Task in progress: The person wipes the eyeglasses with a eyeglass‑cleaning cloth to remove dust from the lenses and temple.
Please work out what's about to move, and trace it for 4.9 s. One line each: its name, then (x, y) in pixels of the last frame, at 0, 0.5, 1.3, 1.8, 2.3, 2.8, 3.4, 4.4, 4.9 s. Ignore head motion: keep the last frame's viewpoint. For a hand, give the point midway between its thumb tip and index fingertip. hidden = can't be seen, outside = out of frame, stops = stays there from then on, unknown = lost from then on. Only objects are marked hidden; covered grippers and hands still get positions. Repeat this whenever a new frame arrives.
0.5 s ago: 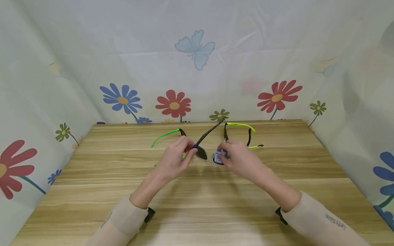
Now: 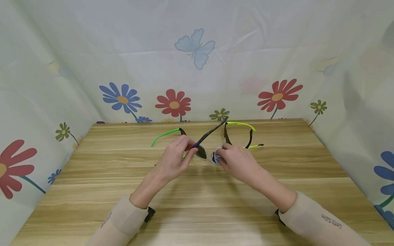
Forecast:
clear-framed sunglasses with black and blue temples: (209, 154) (208, 155) (207, 157) (209, 160) (208, 160) (207, 158) (206, 154) (198, 158) (197, 158)
light blue cleaning cloth: (217, 158) (217, 159) (219, 160) (216, 164) (218, 162) (222, 158) (223, 161) (218, 168) (216, 173)
left hand: (200, 148) (200, 149) (200, 150) (203, 151) (203, 150) (200, 148) (197, 145) (190, 141) (192, 144)
right hand: (220, 157) (221, 159) (222, 162) (218, 162) (221, 165) (226, 160) (232, 162) (224, 165) (219, 169)

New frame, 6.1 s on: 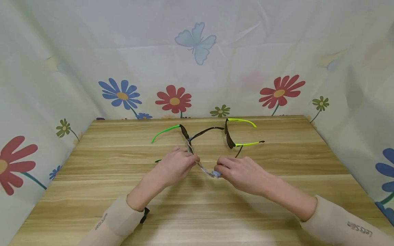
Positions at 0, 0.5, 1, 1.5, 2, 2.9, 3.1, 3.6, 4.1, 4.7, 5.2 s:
clear-framed sunglasses with black and blue temples: (198, 160) (197, 160) (198, 161) (197, 160) (196, 160) (194, 161) (192, 162) (188, 162) (190, 162) (194, 162) (194, 165)
light blue cleaning cloth: (216, 174) (215, 173) (215, 175) (220, 171) (224, 167) (232, 163) (233, 162) (239, 152) (227, 166) (215, 176) (216, 179)
left hand: (201, 162) (201, 161) (201, 160) (200, 160) (200, 160) (197, 161) (196, 161) (192, 161) (193, 162) (196, 163) (198, 167)
right hand: (220, 171) (218, 173) (218, 174) (222, 171) (226, 168) (234, 163) (234, 163) (241, 155) (227, 168) (214, 177) (215, 179)

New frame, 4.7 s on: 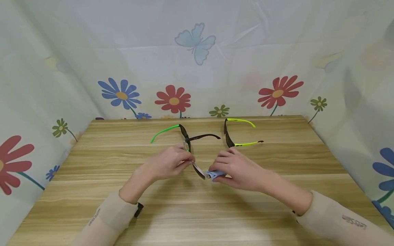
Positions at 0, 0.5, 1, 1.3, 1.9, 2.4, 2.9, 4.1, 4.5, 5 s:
clear-framed sunglasses with black and blue temples: (194, 162) (195, 165) (195, 165) (195, 165) (196, 166) (196, 166) (195, 166) (191, 168) (195, 171) (201, 176)
light blue cleaning cloth: (215, 175) (216, 178) (217, 178) (220, 176) (226, 174) (231, 171) (235, 168) (241, 150) (228, 148) (218, 147)
left hand: (197, 162) (198, 166) (199, 166) (198, 166) (198, 166) (198, 166) (198, 166) (195, 168) (199, 171) (205, 176)
right hand: (214, 176) (215, 178) (216, 177) (219, 176) (225, 175) (228, 172) (234, 170) (240, 152) (227, 150) (218, 149)

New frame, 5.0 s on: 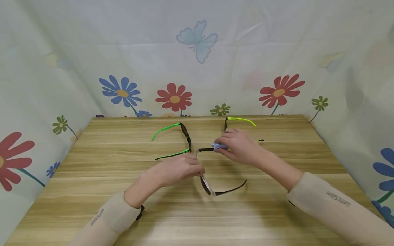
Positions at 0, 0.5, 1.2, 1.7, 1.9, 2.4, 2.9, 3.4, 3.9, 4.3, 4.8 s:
clear-framed sunglasses with black and blue temples: (201, 174) (206, 177) (208, 178) (206, 178) (206, 177) (204, 175) (203, 174) (201, 172) (200, 170) (195, 169) (200, 173)
light blue cleaning cloth: (219, 146) (212, 151) (209, 152) (211, 150) (214, 150) (218, 149) (223, 148) (227, 147) (231, 149) (238, 147) (226, 145)
left hand: (205, 174) (208, 176) (209, 178) (209, 177) (208, 175) (208, 174) (207, 173) (205, 172) (202, 170) (199, 169) (203, 172)
right hand: (218, 148) (212, 151) (210, 153) (211, 152) (213, 152) (218, 150) (222, 149) (226, 147) (230, 150) (237, 148) (225, 146)

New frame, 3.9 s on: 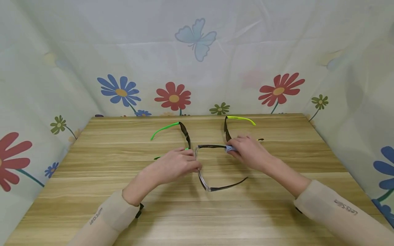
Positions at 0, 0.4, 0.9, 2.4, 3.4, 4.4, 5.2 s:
clear-framed sunglasses with black and blue temples: (199, 169) (194, 168) (199, 172) (208, 177) (205, 176) (203, 173) (195, 161)
light blue cleaning cloth: (230, 148) (238, 146) (225, 145) (211, 151) (215, 149) (222, 148) (249, 144)
left hand: (202, 169) (198, 168) (202, 172) (210, 176) (208, 174) (206, 173) (197, 163)
right hand: (230, 149) (237, 147) (224, 146) (211, 152) (215, 152) (221, 150) (247, 144)

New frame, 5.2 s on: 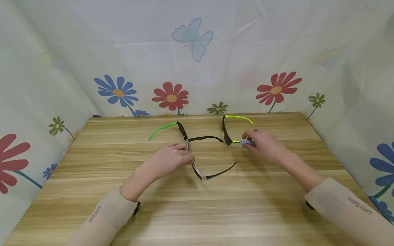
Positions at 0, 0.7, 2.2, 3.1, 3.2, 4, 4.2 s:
clear-framed sunglasses with black and blue temples: (193, 161) (194, 158) (191, 149) (193, 142) stops
sunglasses with green temples: (184, 134) (184, 134) (184, 134) (178, 125) (178, 125) (180, 133) (180, 132)
left hand: (195, 162) (196, 158) (194, 150) (195, 143) (195, 143) (185, 143) (184, 147)

